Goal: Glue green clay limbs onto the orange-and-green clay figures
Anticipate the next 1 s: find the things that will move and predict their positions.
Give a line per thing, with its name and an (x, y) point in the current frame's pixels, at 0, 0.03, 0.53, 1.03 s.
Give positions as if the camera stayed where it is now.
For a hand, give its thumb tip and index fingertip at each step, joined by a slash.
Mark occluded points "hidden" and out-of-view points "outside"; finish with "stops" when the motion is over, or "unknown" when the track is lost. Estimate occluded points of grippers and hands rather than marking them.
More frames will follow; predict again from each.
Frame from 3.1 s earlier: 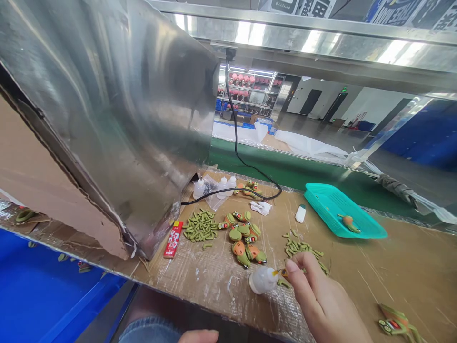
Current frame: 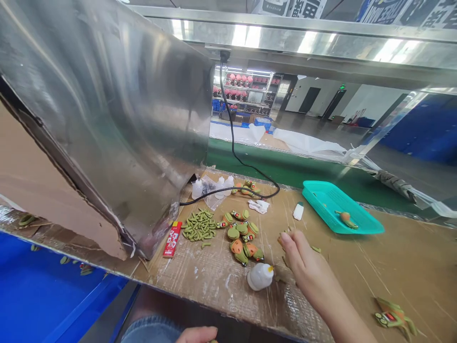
white glue bottle with yellow nozzle: (260, 276) (260, 276) (261, 275) outside
right hand: (282, 236)/(283, 249) (280, 232)/(282, 244) (255, 284)/(262, 266) outside

